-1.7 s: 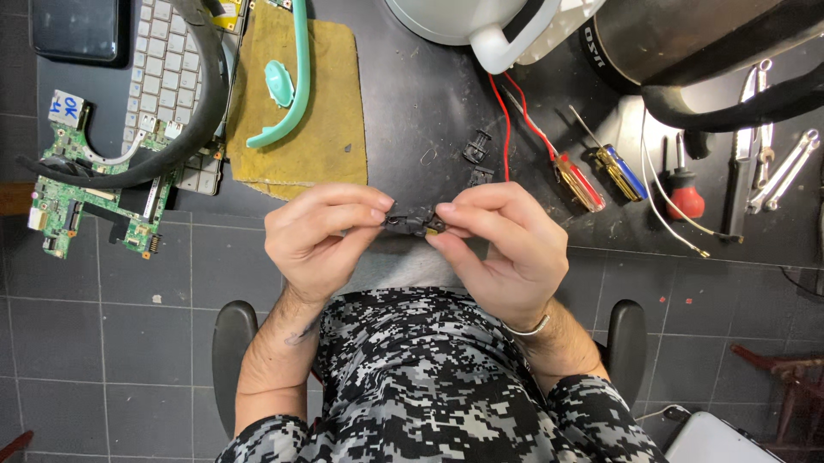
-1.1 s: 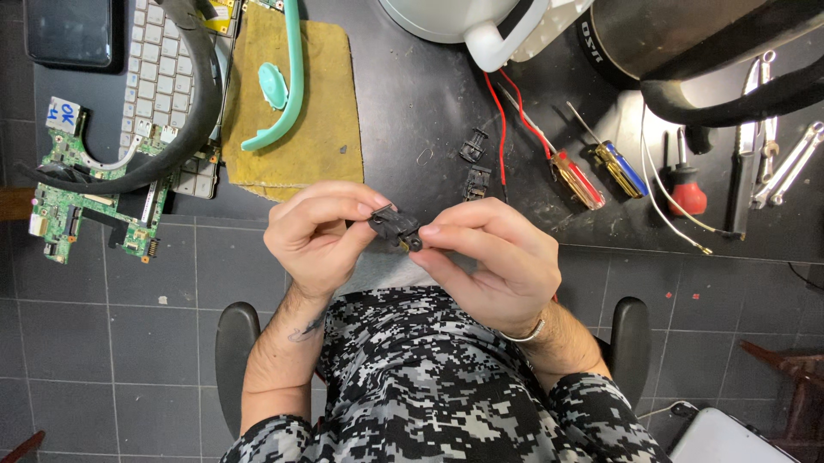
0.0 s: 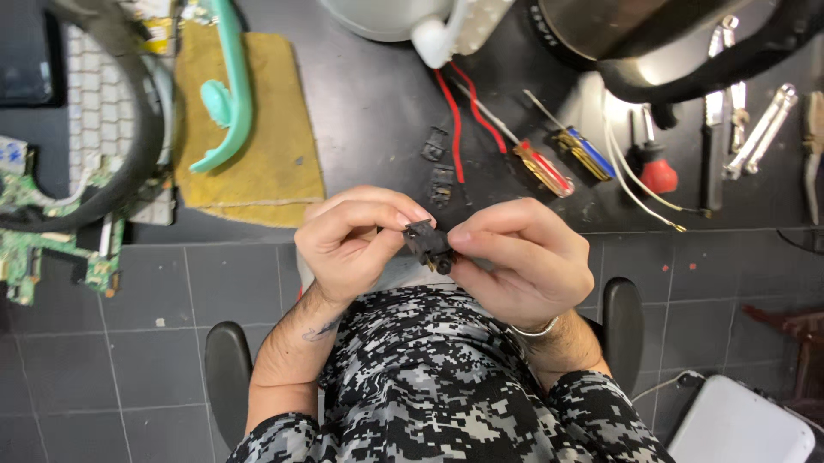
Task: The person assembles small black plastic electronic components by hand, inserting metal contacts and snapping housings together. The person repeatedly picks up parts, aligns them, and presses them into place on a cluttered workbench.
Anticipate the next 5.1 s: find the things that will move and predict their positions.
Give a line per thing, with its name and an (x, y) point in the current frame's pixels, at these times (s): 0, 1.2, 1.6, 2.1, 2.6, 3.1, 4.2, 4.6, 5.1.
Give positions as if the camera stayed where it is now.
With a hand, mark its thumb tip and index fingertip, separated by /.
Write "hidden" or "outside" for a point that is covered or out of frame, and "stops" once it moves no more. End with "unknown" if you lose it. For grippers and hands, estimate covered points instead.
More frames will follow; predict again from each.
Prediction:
black plastic switch body with metal contacts: (430, 246) (467, 254) (464, 254) (462, 250) (459, 249) (458, 247) (450, 232) stops
left hand: (422, 223)/(411, 228) (455, 236)/(440, 228) (462, 237)/(436, 240) (459, 235)/(435, 235) (454, 235)/(429, 234) (441, 237)/(425, 235) (418, 242)/(421, 249) (416, 236)/(418, 245) (419, 231)/(419, 235)
right hand: (442, 246)/(456, 244) (486, 262)/(490, 281) (483, 252)/(487, 272) (482, 252)/(484, 270) (476, 248)/(481, 266) (477, 247)/(482, 254) (470, 240)/(479, 226) (472, 235)/(477, 230) (472, 231)/(478, 224)

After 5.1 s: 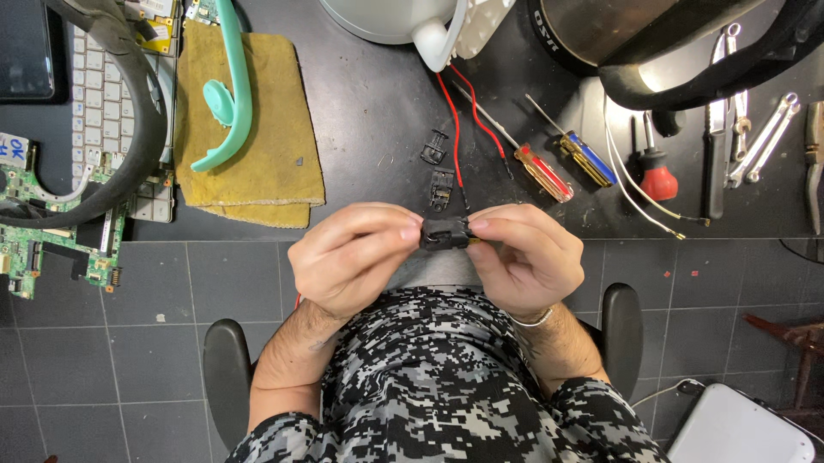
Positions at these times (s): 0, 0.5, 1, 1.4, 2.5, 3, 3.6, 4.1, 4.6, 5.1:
black plastic switch body with metal contacts: (445, 233) (436, 236) (438, 235) (435, 243) (399, 205) (399, 213) (395, 215) (397, 213) (384, 222) (381, 223)
left hand: (418, 234)/(418, 239) (417, 222)/(413, 216) (405, 228)/(405, 231) (413, 237)/(404, 246) (399, 208)/(394, 183) (391, 208)/(388, 195) (383, 208)/(387, 203) (386, 213)/(386, 201) (360, 214)/(366, 217) (359, 213)/(359, 221)
right hand: (471, 235)/(478, 228) (451, 255)/(461, 251) (466, 243)/(473, 236) (461, 248)/(466, 241) (411, 224)/(412, 216) (410, 226)/(408, 220) (409, 226)/(408, 222) (413, 224)/(410, 217) (408, 222)/(412, 211) (403, 226)/(404, 212)

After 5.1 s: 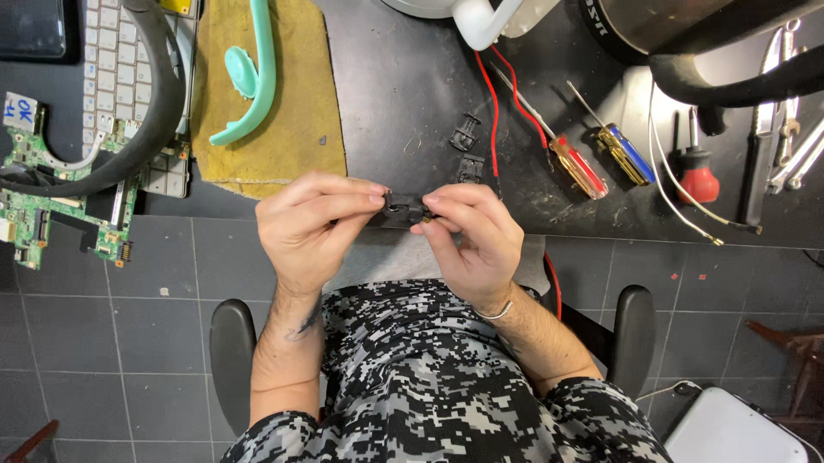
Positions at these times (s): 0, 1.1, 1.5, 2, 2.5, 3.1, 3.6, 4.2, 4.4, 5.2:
left hand: (382, 197)/(383, 206) (385, 205)/(376, 209) (379, 201)/(379, 193) (384, 206)/(384, 208) (382, 209)/(376, 214) (388, 210)/(378, 213) (389, 208)/(378, 214) (380, 207)/(378, 215) (376, 209)/(376, 218) (390, 231)/(374, 211)
right hand: (427, 214)/(430, 198) (427, 215)/(433, 209) (429, 215)/(432, 201) (430, 211)/(433, 207) (429, 213)/(432, 208) (424, 210)/(429, 208) (427, 213)/(431, 204) (426, 213)/(429, 205) (412, 212)/(417, 205) (406, 210)/(408, 208)

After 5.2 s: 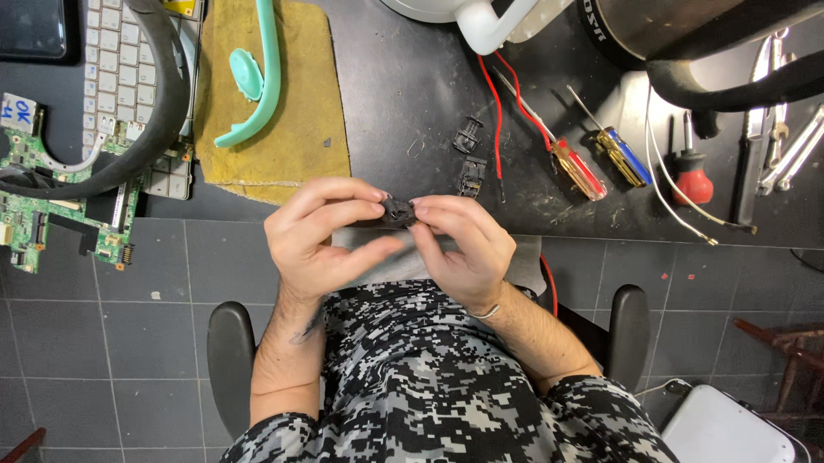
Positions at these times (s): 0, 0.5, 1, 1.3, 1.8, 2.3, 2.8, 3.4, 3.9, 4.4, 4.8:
black plastic switch body with metal contacts: (399, 212) (410, 215) (417, 222) (402, 215) (401, 204) (407, 203) (407, 204) (405, 203) (414, 209) stops
left hand: (398, 231)/(381, 211) (417, 225)/(396, 208) (422, 228)/(405, 207) (399, 222)/(396, 207) (395, 210)/(391, 189) (416, 231)/(400, 183) (410, 230)/(397, 182) (400, 227)/(390, 179) (385, 207)/(393, 183) (398, 212)/(401, 187) (395, 213)/(395, 192)
right hand: (412, 211)/(414, 208) (410, 215)/(417, 210) (408, 218)/(419, 214) (403, 219)/(416, 206) (405, 216)/(411, 194) (414, 222)/(417, 196) (410, 222)/(420, 180) (402, 217)/(418, 194) (408, 221)/(429, 200) (407, 223)/(421, 207) (410, 221)/(423, 205)

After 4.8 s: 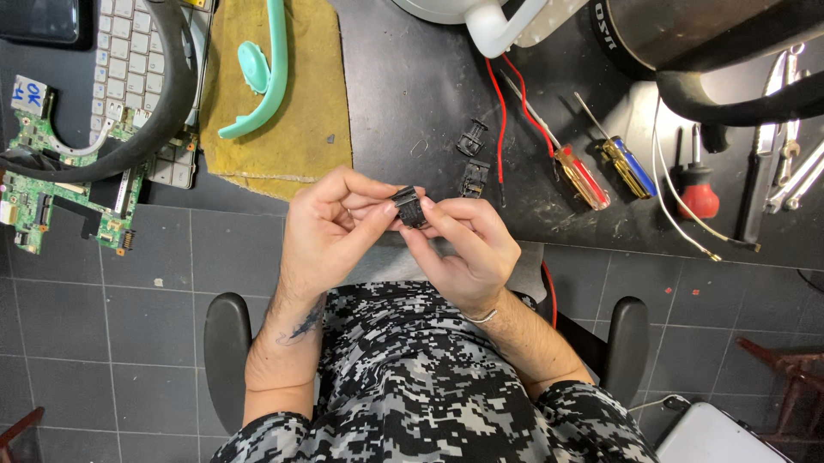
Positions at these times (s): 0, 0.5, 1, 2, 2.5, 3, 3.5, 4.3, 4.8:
black plastic switch body with metal contacts: (409, 208) (415, 193) (394, 187) (392, 177) (394, 175) (405, 177) (405, 177) (388, 180) (389, 174)
left hand: (395, 208)/(396, 187) (409, 211)/(405, 175) (391, 199)/(398, 157) (387, 191)/(399, 151) (393, 192)/(373, 143) (397, 186)/(385, 169) (383, 183)/(393, 159) (386, 187)/(381, 167) (384, 181)/(371, 166)
right hand: (410, 217)/(423, 201) (410, 216)/(430, 170) (401, 198)/(401, 170) (394, 192)/(393, 163) (407, 191)/(417, 159) (421, 184)/(427, 153) (420, 178)/(420, 138) (394, 183)/(389, 150) (394, 178)/(396, 141)

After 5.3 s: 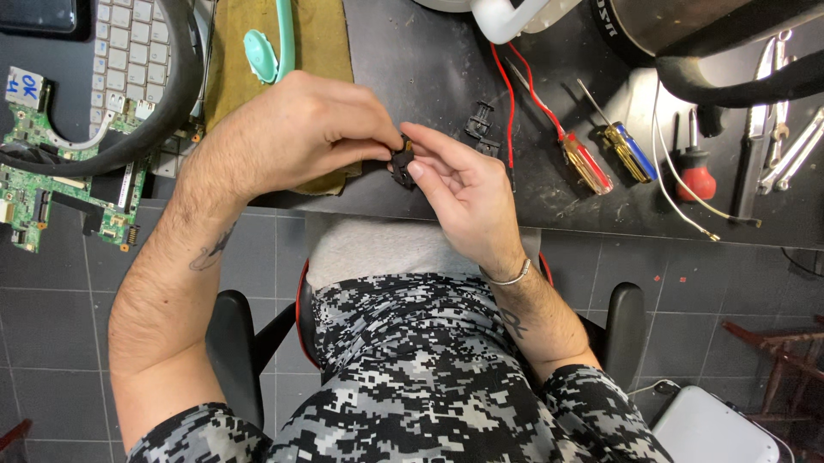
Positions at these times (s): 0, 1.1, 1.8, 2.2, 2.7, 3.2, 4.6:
black plastic switch body with metal contacts: (403, 165) (417, 161) (415, 167) (414, 168) (412, 169) (426, 166) (402, 158)
small black plastic switch cover: hidden (382, 120) (337, 108) stops
left hand: (392, 153)/(396, 147) (366, 112)/(375, 109) (332, 119)/(326, 112) (326, 127)/(322, 54) (326, 119)/(325, 54) (407, 189)/(409, 164) (325, 145)/(316, 126)
right hand: (411, 168)/(406, 129) (427, 169)/(427, 126) (417, 181)/(428, 157) (416, 182)/(428, 158) (416, 183)/(423, 156) (426, 178)/(427, 146) (413, 169)/(412, 169)

